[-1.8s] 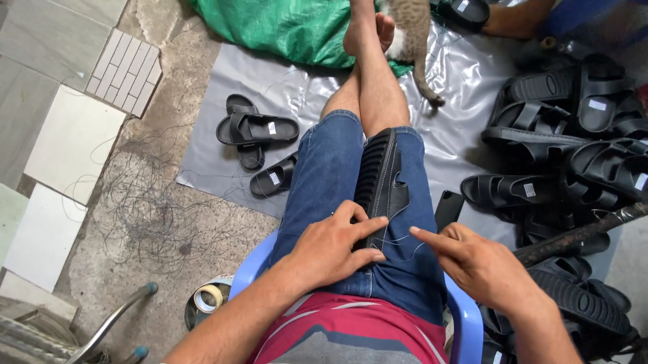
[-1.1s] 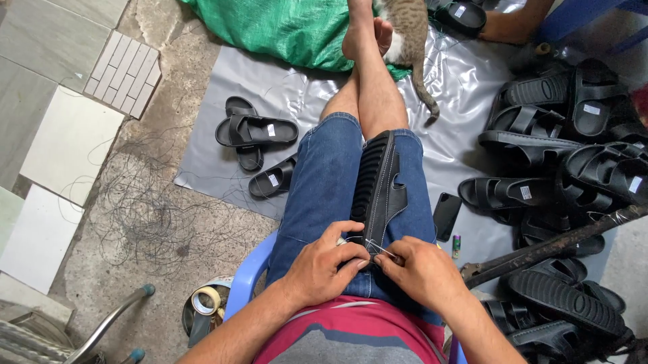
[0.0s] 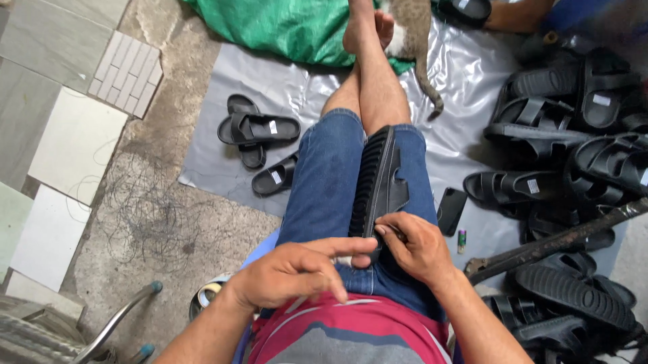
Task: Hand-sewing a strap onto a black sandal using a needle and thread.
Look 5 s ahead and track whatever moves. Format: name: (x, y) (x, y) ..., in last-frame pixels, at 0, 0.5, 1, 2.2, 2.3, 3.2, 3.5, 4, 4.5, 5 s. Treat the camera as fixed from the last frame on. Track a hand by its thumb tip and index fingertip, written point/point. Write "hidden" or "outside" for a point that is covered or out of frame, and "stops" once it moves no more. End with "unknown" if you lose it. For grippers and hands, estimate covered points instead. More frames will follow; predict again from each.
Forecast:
sewing awl needle: (395, 234) (399, 236) (395, 235) hidden hidden hidden hidden (365, 232) stops
thin sewing thread: hidden hidden (323, 233) (353, 233) (353, 233) (353, 233) (353, 233) (353, 233) (357, 232) (362, 232)
left hand: (331, 283)/(343, 298) (361, 247)/(364, 216) (283, 194)/(284, 212) (372, 247)/(374, 200) (371, 248)/(373, 199) (368, 250)/(371, 203) (369, 250)/(373, 204) (372, 250)/(367, 200) (363, 241)/(372, 239) (350, 237)/(378, 211)
right hand: (382, 229)/(380, 224) (382, 229)/(381, 225) (410, 246)/(394, 233) (402, 242)/(380, 231) (399, 244)/(382, 232) (399, 244)/(379, 228) (395, 240)/(379, 229) (385, 236)/(379, 228) (389, 243)/(377, 230) (387, 244)/(376, 230)

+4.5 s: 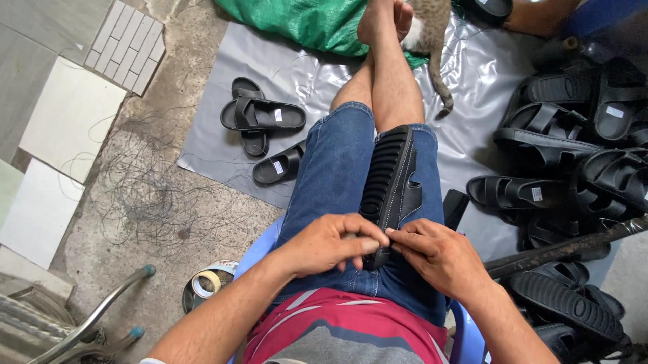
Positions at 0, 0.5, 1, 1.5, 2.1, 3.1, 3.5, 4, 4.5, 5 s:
black sandal with white stitching: (391, 190) (394, 192) (394, 192) (394, 191) (389, 195) (390, 198) (390, 211) (379, 227) (381, 219) (386, 214)
sewing awl needle: (378, 234) (380, 233) hidden hidden hidden (411, 243) (422, 271) (414, 300) (411, 284) (415, 280)
thin sewing thread: (369, 235) (373, 234) (409, 230) (387, 243) (417, 238) hidden hidden (375, 261) stops
left hand: (377, 245)/(386, 243) (362, 239)/(392, 214) (397, 256)/(401, 218) (377, 257)/(380, 252) (363, 255)/(375, 236) (358, 246)/(379, 229) (376, 287)/(368, 219) (359, 311)/(351, 245) (368, 302)/(362, 233) (370, 294)/(367, 233)
right hand: (399, 248)/(388, 233) (398, 249)/(388, 233) (449, 260)/(424, 229) (401, 241)/(407, 246) (571, 211)/(576, 201) (397, 236)/(391, 230) (401, 265)/(400, 240) (389, 293)/(390, 265) (387, 276)/(393, 246) (391, 275)/(395, 242)

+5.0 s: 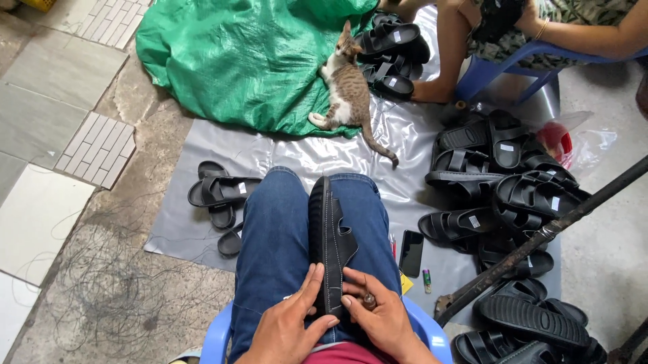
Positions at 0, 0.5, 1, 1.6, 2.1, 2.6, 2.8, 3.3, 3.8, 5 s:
black sandal with white stitching: (331, 245) (327, 240) (329, 243) (330, 235) (331, 237) (333, 235) (335, 234) (332, 229) (329, 234) (331, 234)
sewing awl needle: (367, 299) (366, 289) hidden hidden hidden hidden hidden (326, 272) (328, 272) (367, 282)
thin sewing thread: (334, 290) (314, 291) (291, 291) (309, 281) (309, 281) (309, 281) (309, 281) (309, 281) (312, 287) (345, 281)
left hand: (331, 323)/(319, 265) (334, 312)/(323, 260) (223, 277)/(213, 257) (320, 300)/(317, 241) (320, 301)/(318, 243) (331, 298)/(326, 243) (332, 299)/(328, 244) (332, 296)/(328, 242) (294, 299)/(297, 297) (338, 284)/(339, 280)
right hand: (345, 299)/(345, 270) (346, 289)/(345, 261) (373, 289)/(361, 263) (355, 283)/(330, 272) (359, 284)/(331, 272) (357, 286)/(338, 270) (355, 279)/(335, 273) (340, 277)/(336, 272) (347, 282)/(336, 268) (376, 294)/(358, 260)

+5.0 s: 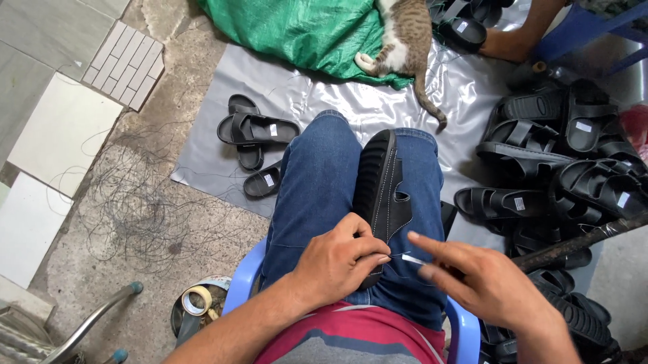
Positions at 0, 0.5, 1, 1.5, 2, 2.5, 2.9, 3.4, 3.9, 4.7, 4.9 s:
sewing awl needle: (415, 261) (403, 270) (405, 263) (407, 255) (410, 248) (413, 262) (379, 244) hidden hidden (374, 238) (375, 239)
thin sewing thread: (393, 256) (376, 257) (388, 266) (367, 257) (372, 273) (359, 250) (343, 245) (355, 245) stops
left hand: (385, 259)/(386, 254) (370, 261)/(372, 263) (370, 280)/(371, 278) (343, 260)/(352, 232) (341, 293)/(363, 282) (343, 257)/(363, 232) (324, 221)/(326, 193) (363, 261)/(372, 210) (368, 263)/(376, 213) (377, 261)/(382, 212) (346, 249)/(351, 238)
right hand: (425, 276)/(408, 235) (382, 272)/(392, 282) (430, 270)/(435, 277) (398, 263)/(399, 245) (385, 244)/(383, 239) (391, 260)/(384, 251) (406, 264)/(383, 240) (410, 258)/(379, 240) (404, 265)/(382, 239) (392, 244)/(387, 238) (394, 253)/(385, 238)

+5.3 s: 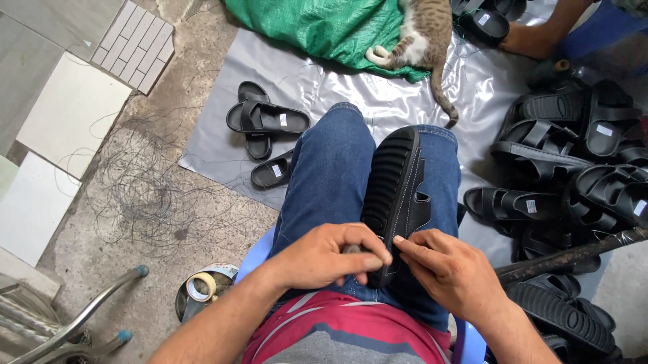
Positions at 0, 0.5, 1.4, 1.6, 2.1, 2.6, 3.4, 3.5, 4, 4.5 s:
sewing awl needle: (396, 241) (405, 242) (434, 255) (409, 260) (406, 254) (402, 248) (423, 258) (418, 235) hidden hidden
thin sewing thread: (380, 246) (393, 247) (402, 249) (398, 252) (419, 230) (369, 247) (366, 242) (335, 240) (364, 238) (364, 238)
left hand: (379, 262)/(388, 263) (371, 245)/(400, 227) (391, 269)/(394, 266) (393, 277)/(397, 271) (366, 271)/(385, 256) (349, 277)/(361, 283) (326, 238)/(337, 248) (286, 194)/(283, 223) (375, 256)/(380, 199) (375, 255)/(381, 199)
right hand: (408, 258)/(396, 239) (442, 277)/(415, 241) (419, 252)/(421, 258) (402, 269)/(401, 264) (579, 192)/(586, 184) (401, 244)/(402, 241) (408, 266)/(407, 255) (427, 260)/(417, 236) (420, 250)/(391, 232) (419, 251)/(391, 232)

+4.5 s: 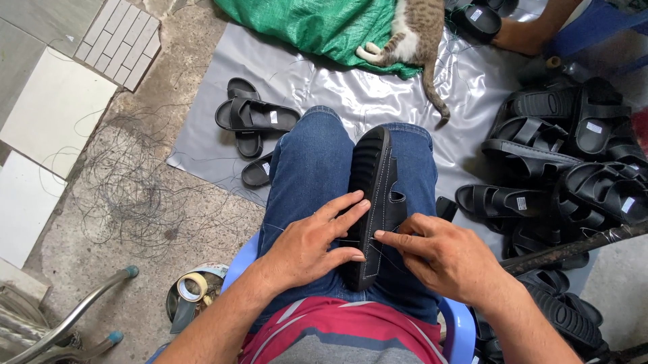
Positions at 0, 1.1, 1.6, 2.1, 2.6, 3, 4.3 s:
sewing awl needle: hidden (364, 233) (370, 236) (366, 234) (402, 253) (425, 266) (405, 251)
thin sewing thread: (350, 241) (350, 241) (349, 248) (360, 237) (391, 241) (397, 244) (367, 253)
left hand: (362, 258)/(367, 202) (364, 255)/(371, 203) (318, 257)/(322, 257) (352, 242)/(362, 224) (376, 255)/(382, 217) (385, 253)/(388, 245) (342, 249)/(350, 220)
right hand: (407, 254)/(378, 234) (384, 240)/(377, 234) (388, 252)/(381, 233) (385, 251)/(376, 232) (441, 261)/(415, 226) (413, 285)/(414, 221) (397, 254)/(397, 239)

